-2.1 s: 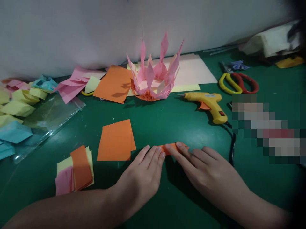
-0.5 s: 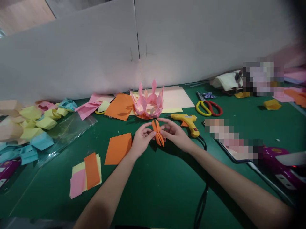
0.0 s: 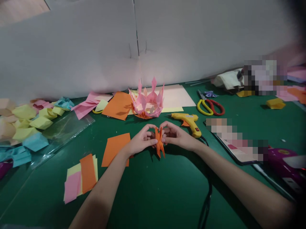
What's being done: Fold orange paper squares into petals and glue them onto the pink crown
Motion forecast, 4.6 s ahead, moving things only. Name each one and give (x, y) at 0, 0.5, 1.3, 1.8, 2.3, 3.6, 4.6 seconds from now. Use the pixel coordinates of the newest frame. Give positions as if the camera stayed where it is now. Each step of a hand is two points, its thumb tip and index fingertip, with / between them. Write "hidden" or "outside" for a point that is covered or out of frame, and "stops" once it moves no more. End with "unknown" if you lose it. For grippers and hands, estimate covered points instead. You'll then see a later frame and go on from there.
folded orange paper flower: (160, 140) (161, 143) (160, 134) (160, 134) (160, 133) (154, 135) (158, 138)
left hand: (159, 141)/(157, 130) (161, 143)/(157, 136) (155, 136)/(157, 130) (158, 134)/(152, 128) (158, 133)/(151, 124) (154, 135)/(145, 121) (158, 136)/(153, 124)
right hand: (161, 140)/(160, 131) (160, 135)/(164, 135) (163, 132)/(158, 130) (163, 132)/(162, 133) (162, 133)/(161, 134) (160, 134)/(158, 133) (158, 136)/(160, 137)

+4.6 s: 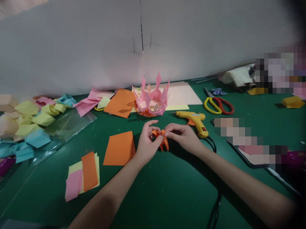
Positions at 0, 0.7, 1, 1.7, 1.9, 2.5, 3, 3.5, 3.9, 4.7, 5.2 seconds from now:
folded orange paper flower: (163, 137) (164, 137) (167, 135) (166, 137) (164, 137) (164, 138) (166, 139) (161, 128) (165, 131) (165, 129) (164, 134)
left hand: (163, 135)/(157, 122) (166, 135)/(156, 123) (165, 133)/(160, 124) (166, 131)/(162, 137) (165, 131)/(161, 136) (165, 131)/(160, 138) (167, 132)/(162, 138) (159, 126)/(155, 126) (167, 135)/(167, 134) (165, 136)/(164, 126) (161, 135)/(162, 128)
right hand: (163, 134)/(164, 136) (165, 130)/(166, 135) (168, 127)/(168, 132) (167, 130)/(167, 135) (166, 131)/(168, 139) (165, 133)/(174, 140) (165, 131)/(172, 139) (165, 135)/(166, 129) (168, 128)/(170, 123) (169, 131)/(170, 130) (170, 132)/(165, 131)

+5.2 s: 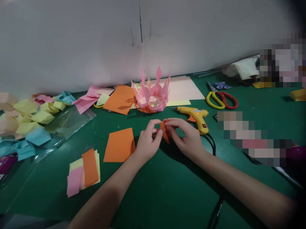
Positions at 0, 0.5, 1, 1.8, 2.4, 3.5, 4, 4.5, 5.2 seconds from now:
left hand: (161, 131)/(162, 124) (160, 134)/(163, 134) (159, 133)/(161, 131) (163, 126)/(163, 124) (162, 129)/(162, 130) (165, 132)/(170, 125) (163, 128)/(166, 125) (162, 125)/(161, 122) (158, 127)/(159, 121)
right hand: (170, 128)/(165, 127) (170, 127)/(163, 128) (167, 130)/(164, 130) (167, 130)/(161, 127) (170, 127)/(167, 127) (175, 128)/(167, 129) (169, 129)/(164, 128) (167, 131)/(159, 129) (164, 130)/(166, 122)

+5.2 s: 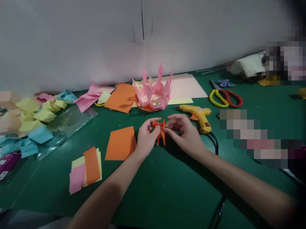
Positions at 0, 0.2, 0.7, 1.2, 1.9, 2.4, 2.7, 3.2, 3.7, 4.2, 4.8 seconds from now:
left hand: (160, 126)/(161, 119) (161, 127)/(161, 119) (162, 128)/(159, 122) (162, 127)/(159, 120) (160, 121)/(159, 118) (162, 123)/(162, 129) (162, 124)/(160, 131) (164, 125)/(163, 129) (164, 124)/(163, 124) (167, 128)/(166, 127) (166, 126)/(161, 128)
right hand: (166, 129)/(168, 120) (165, 129)/(167, 118) (163, 131)/(164, 131) (164, 130)/(163, 129) (166, 124)/(166, 128) (164, 128)/(167, 131) (162, 131)/(164, 134) (163, 130)/(165, 134) (165, 127)/(166, 127) (167, 129)/(170, 128) (168, 124)/(172, 126)

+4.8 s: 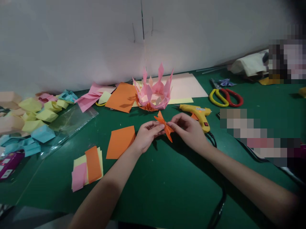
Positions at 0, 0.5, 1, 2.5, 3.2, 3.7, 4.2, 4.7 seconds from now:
folded orange paper flower: (165, 127) (159, 123) (157, 124) (157, 122) stops
yellow hot glue gun: (199, 112) (199, 113) (195, 98) (189, 113) (193, 110) (195, 109) (189, 114) (189, 114)
left hand: (166, 125)/(161, 128) (160, 121)/(154, 126) (161, 122)/(152, 126) (159, 119)/(154, 123) (160, 120)/(155, 124) (160, 119)/(156, 123) (156, 118)/(154, 121) (157, 118)/(154, 121)
right hand: (168, 123)/(172, 125) (187, 122)/(207, 119) (187, 112)/(189, 111) (185, 121)/(195, 127) (186, 119)/(196, 125) (187, 117)/(196, 124) (184, 120)/(192, 126) (184, 120)/(191, 124)

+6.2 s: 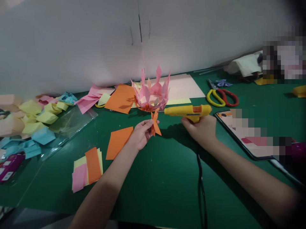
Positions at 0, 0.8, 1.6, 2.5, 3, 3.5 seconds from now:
yellow hot glue gun: (190, 111) (186, 116) (186, 115) (188, 114) (188, 113) (189, 111)

